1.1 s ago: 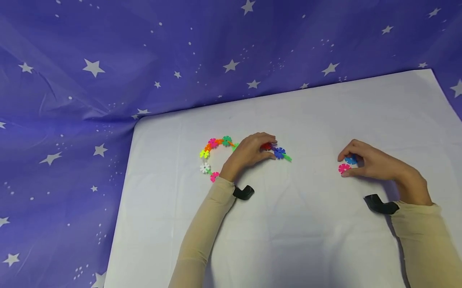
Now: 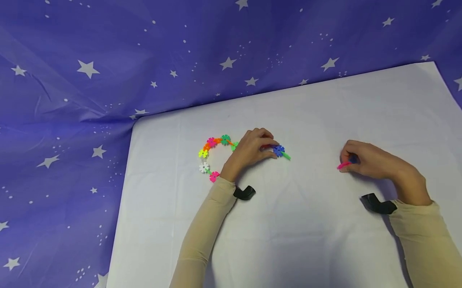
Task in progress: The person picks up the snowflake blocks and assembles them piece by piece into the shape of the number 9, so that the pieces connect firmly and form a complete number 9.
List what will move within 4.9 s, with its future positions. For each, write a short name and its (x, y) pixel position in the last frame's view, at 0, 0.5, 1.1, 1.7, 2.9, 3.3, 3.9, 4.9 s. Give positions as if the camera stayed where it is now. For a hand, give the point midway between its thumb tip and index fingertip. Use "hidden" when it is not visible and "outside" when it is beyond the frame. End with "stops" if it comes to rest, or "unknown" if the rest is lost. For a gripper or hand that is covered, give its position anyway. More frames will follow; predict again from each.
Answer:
pink snowflake block: (344, 165) (316, 144) (291, 151) (288, 154) stops
left hand: (277, 152) (275, 150) (270, 146) (278, 150) stops
right hand: (342, 167) (310, 147) (287, 150) (287, 153) (284, 155) (284, 154) (284, 153) (345, 140)

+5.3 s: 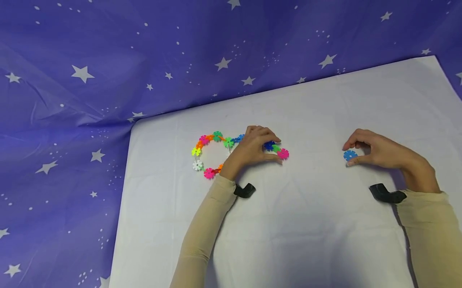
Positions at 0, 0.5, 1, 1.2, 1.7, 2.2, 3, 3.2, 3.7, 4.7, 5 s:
blue snowflake block: (350, 155) (351, 153) (310, 160) (306, 163) (300, 154) (293, 158) (289, 159) stops
left hand: (280, 153) (284, 157) (283, 158) (283, 158) (283, 157) (283, 157) (283, 156) (283, 156) (284, 158) (274, 148) (220, 137)
right hand: (346, 158) (347, 156) (308, 154) (301, 157) (299, 155) (298, 161) (288, 161) (287, 162) (286, 162) (285, 163) (286, 159)

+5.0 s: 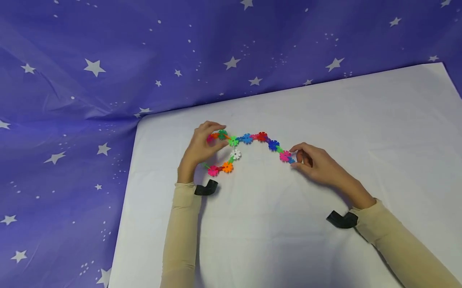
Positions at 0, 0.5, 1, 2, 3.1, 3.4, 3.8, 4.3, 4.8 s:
multicolored snowflake block assembly: (234, 142) (236, 142) (240, 144) (254, 143) (266, 150) (269, 149) (269, 148) (272, 145) (277, 142)
pink snowflake block: (285, 157) (287, 157) (290, 168) (296, 184) (282, 211) (274, 211) (270, 209) (265, 204) (264, 199)
blue snowflake block: (292, 161) (295, 167) (298, 174) (300, 194) (283, 222) (272, 221) (267, 218) (261, 212) (259, 207)
left hand: (226, 136) (206, 140) (203, 141) (216, 143) (229, 144) (234, 142) (234, 141) (240, 134) (238, 149)
right hand: (291, 160) (283, 152) (285, 160) (288, 157) (279, 177) (278, 179) (276, 177) (276, 175) (284, 142)

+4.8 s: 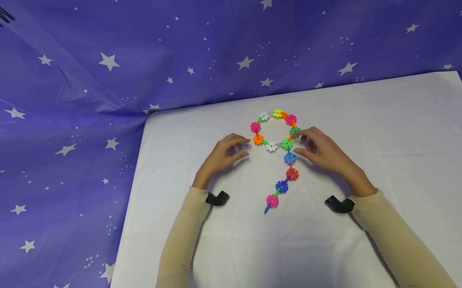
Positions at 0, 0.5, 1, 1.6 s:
blue snowflake block: (267, 209) (267, 209) (265, 206) (260, 202)
left hand: (248, 149) (263, 197) (271, 205) (265, 204)
right hand: (294, 144) (290, 119) stops

